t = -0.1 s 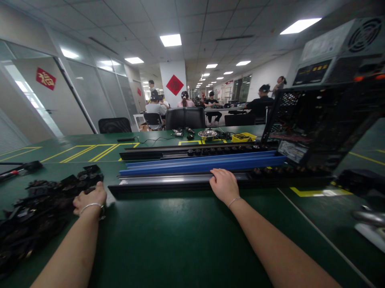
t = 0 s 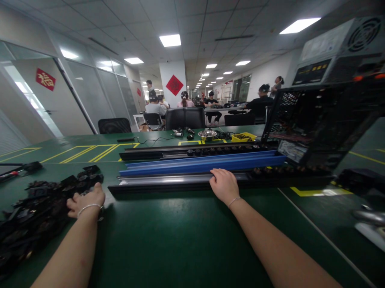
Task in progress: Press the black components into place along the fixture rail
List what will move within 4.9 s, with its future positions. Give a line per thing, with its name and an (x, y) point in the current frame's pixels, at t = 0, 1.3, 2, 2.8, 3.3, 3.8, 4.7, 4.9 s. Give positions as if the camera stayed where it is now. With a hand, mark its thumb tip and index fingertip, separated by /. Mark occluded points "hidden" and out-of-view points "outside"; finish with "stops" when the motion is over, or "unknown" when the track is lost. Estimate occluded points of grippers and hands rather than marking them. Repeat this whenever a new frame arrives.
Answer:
black socket module: hidden (249, 172) (248, 175) (240, 176) (238, 176) (236, 176) (229, 177) (228, 176)
left hand: (99, 183)/(93, 189) (184, 180)/(181, 172) (183, 180)/(181, 174) (192, 187)/(194, 179) (191, 189)/(194, 179) unknown
right hand: (214, 177)/(210, 172) (246, 173)/(247, 164) (248, 177)/(250, 168) (240, 177)/(238, 169) (235, 177)/(241, 173) (234, 177)/(239, 172) (233, 181)/(231, 174) (233, 182)/(231, 174)

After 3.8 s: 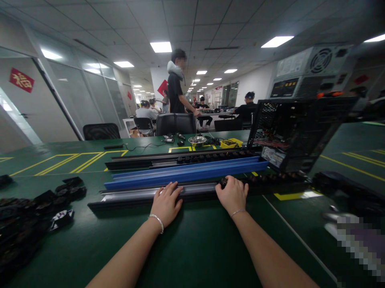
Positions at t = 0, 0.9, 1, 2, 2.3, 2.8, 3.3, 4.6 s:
black socket module: (223, 183) (216, 184) (216, 184) (208, 186) (206, 186) (203, 187) (197, 187) (186, 187)
right hand: (221, 185)/(226, 179) (220, 189)/(219, 181) (220, 190)/(218, 182) (217, 191)/(212, 191) (215, 192)/(210, 191) (213, 194)/(207, 191) (208, 197)/(199, 191) (202, 199)/(194, 186)

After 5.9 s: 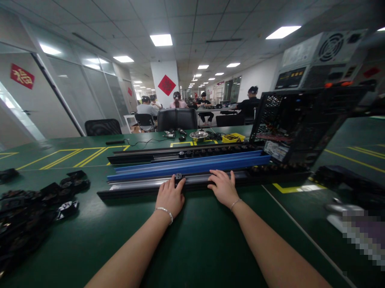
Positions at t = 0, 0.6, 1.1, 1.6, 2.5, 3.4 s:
black socket module: (179, 178) (175, 178) (168, 178) (168, 178) (165, 178) (157, 180)
left hand: (181, 195)/(185, 179) (182, 193)/(181, 177) (181, 187)/(175, 178) (181, 187)/(174, 177) (176, 184)/(172, 178) (170, 183)/(165, 177)

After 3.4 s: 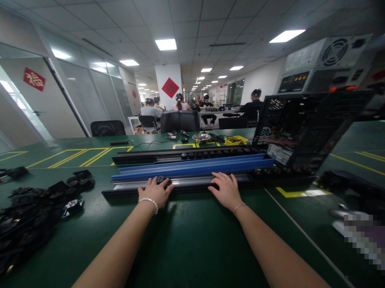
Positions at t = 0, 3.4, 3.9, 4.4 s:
black socket module: (160, 181) (114, 182) (100, 185) hidden
left hand: (172, 184)/(167, 179) (121, 179)/(117, 183) (109, 185)/(114, 186) unknown

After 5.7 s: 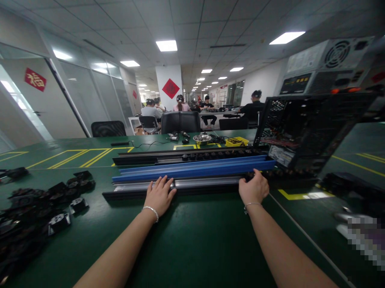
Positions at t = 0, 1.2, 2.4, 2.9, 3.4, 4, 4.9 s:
black socket module: (248, 177) (239, 178) (228, 179) (225, 178) (221, 179) (217, 180) (208, 180)
left hand: (174, 189)/(172, 180) (174, 190)/(172, 180) (174, 190)/(172, 180) (174, 189)/(171, 180) (174, 190)/(171, 180) (175, 190)/(172, 180) (182, 203)/(183, 184)
right hand: (244, 180)/(254, 170) (238, 181)/(243, 172) (226, 181)/(229, 174) (224, 181)/(226, 176) (222, 182)/(222, 177) (219, 182)/(221, 181) (212, 188)/(212, 183)

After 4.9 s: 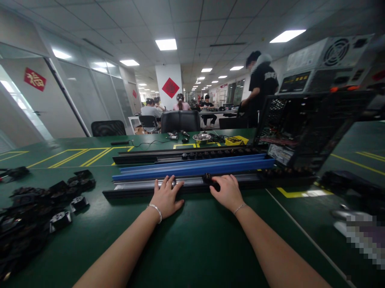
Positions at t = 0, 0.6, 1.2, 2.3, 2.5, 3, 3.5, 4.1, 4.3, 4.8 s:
black socket module: (208, 178) (205, 179) (201, 179) (196, 178) (194, 178) (188, 180) (180, 179) (172, 179) (172, 179) (166, 180)
left hand: (182, 201)/(183, 182) (191, 203)/(196, 185) (203, 201)/(208, 176) (202, 194)/(202, 179) (199, 194)/(200, 179) (191, 195)/(195, 179) (183, 195)/(187, 179) (173, 195)/(179, 180) (173, 195)/(179, 180) (166, 196)/(173, 180)
right hand: (212, 186)/(212, 181) (211, 188)/(210, 180) (215, 191)/(209, 179) (218, 190)/(213, 175) stops

